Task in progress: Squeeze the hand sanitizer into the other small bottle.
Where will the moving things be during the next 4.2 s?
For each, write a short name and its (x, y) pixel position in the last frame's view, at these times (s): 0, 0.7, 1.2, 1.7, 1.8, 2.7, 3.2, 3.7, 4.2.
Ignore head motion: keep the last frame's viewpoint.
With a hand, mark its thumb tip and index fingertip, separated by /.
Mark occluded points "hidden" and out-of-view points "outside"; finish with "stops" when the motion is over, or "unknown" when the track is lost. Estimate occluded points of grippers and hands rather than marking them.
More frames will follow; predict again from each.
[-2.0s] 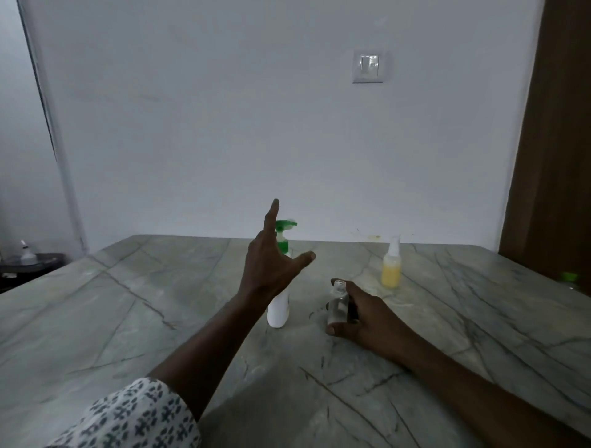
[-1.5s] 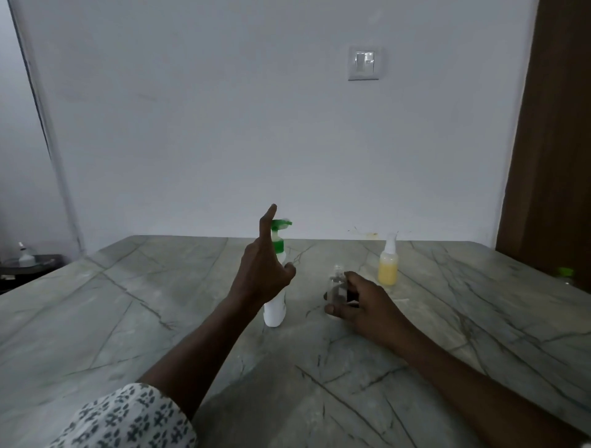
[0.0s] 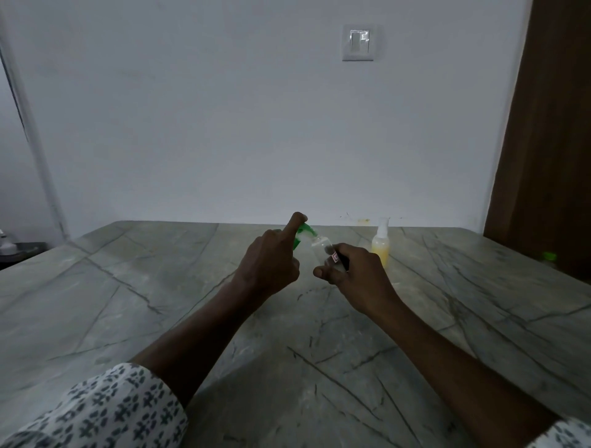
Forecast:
left hand: (292, 258)/(303, 217) (291, 257)/(303, 219) (288, 260)/(298, 206) (287, 257)/(297, 207) (286, 256)/(295, 214) (288, 259)/(292, 202) (285, 256)/(292, 207) stops
right hand: (314, 264)/(326, 246) (312, 265)/(325, 246) (321, 262)/(332, 237) (319, 268)/(328, 248) (317, 271)/(328, 251) (317, 275)/(327, 255) (319, 275)/(320, 260) (321, 275)/(323, 264) (324, 275)/(324, 263)

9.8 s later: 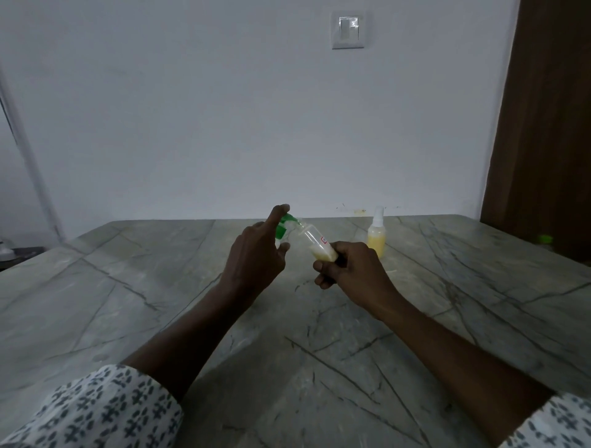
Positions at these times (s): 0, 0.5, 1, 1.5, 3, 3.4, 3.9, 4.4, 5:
left hand: (289, 247)/(287, 203) (286, 247)/(285, 200) (284, 246)/(289, 189) (284, 248)/(280, 184) (285, 247)/(286, 204) (288, 246)/(289, 196) (288, 246)/(289, 194) (287, 246)/(289, 199) (288, 248)/(289, 201)

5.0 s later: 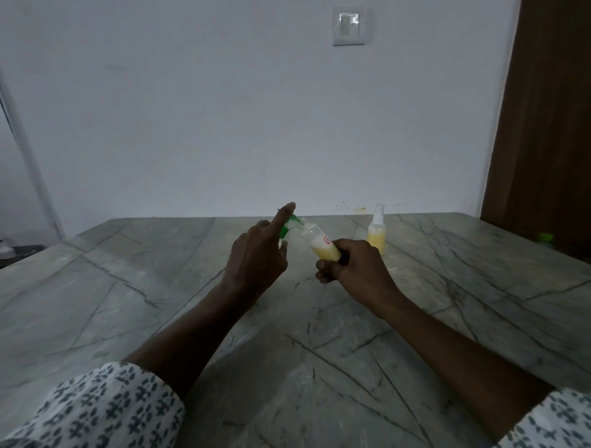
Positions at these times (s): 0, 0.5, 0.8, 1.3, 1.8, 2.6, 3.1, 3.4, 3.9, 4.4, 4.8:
white sanitizer bottle with green pump: (268, 256) (263, 254) (256, 255) (259, 256) (254, 259) (256, 259) (260, 260) (263, 259) (249, 261) (242, 259) (242, 258)
small clear open bottle with red label: (320, 242) (312, 224) (297, 219) (296, 218) (305, 225) (314, 235) (314, 236) (314, 236) (315, 246) stops
left hand: (288, 245)/(289, 198) (291, 233)/(274, 211) (235, 193)/(275, 207) (253, 187)/(288, 228) (264, 189)/(285, 230) (258, 186)/(265, 232) (273, 192)/(259, 236) (274, 191)/(263, 231) (270, 199)/(260, 229) (277, 202)/(254, 235) (288, 199)/(258, 234)
right hand: (319, 263)/(320, 252) (311, 244)/(311, 235) (297, 240)/(296, 226) (294, 239)/(296, 226) (304, 246)/(307, 239) (313, 257)/(314, 250) (313, 258)/(314, 252) (311, 259)/(314, 252) (315, 267)/(316, 257) stops

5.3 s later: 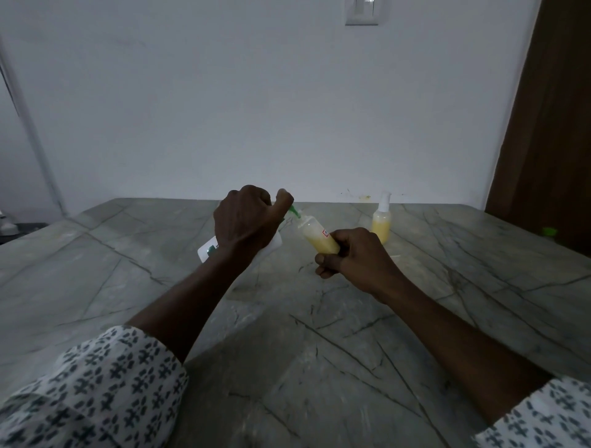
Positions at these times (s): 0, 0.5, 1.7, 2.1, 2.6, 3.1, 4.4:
left hand: (282, 188)/(259, 218) (283, 190)/(258, 217) (290, 191)/(260, 222) (296, 191)/(258, 224) (289, 193)/(261, 223) (287, 193)/(262, 221) (288, 188)/(259, 220)

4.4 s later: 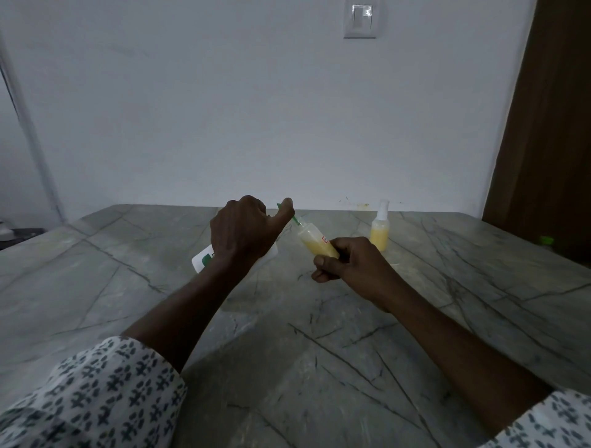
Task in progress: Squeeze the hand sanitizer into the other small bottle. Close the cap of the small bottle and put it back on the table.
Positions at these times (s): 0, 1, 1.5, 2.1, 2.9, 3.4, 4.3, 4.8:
white sanitizer bottle with green pump: (241, 248) (243, 248) (244, 248) (244, 248) (245, 248) (262, 251) (266, 248) (256, 242)
left hand: (288, 196)/(259, 228) (286, 200)/(259, 230) (288, 200)/(259, 229) (289, 199)/(260, 230) (285, 201)/(262, 230) (292, 184)/(271, 223) (290, 255)/(252, 208) (272, 264)/(261, 229)
right hand: (315, 259)/(316, 251) (312, 260)/(321, 251) (313, 259)/(323, 253) (312, 259)/(322, 253) (311, 262)/(320, 252) (302, 251)/(302, 244) (309, 252)/(309, 250) (313, 266)/(320, 254)

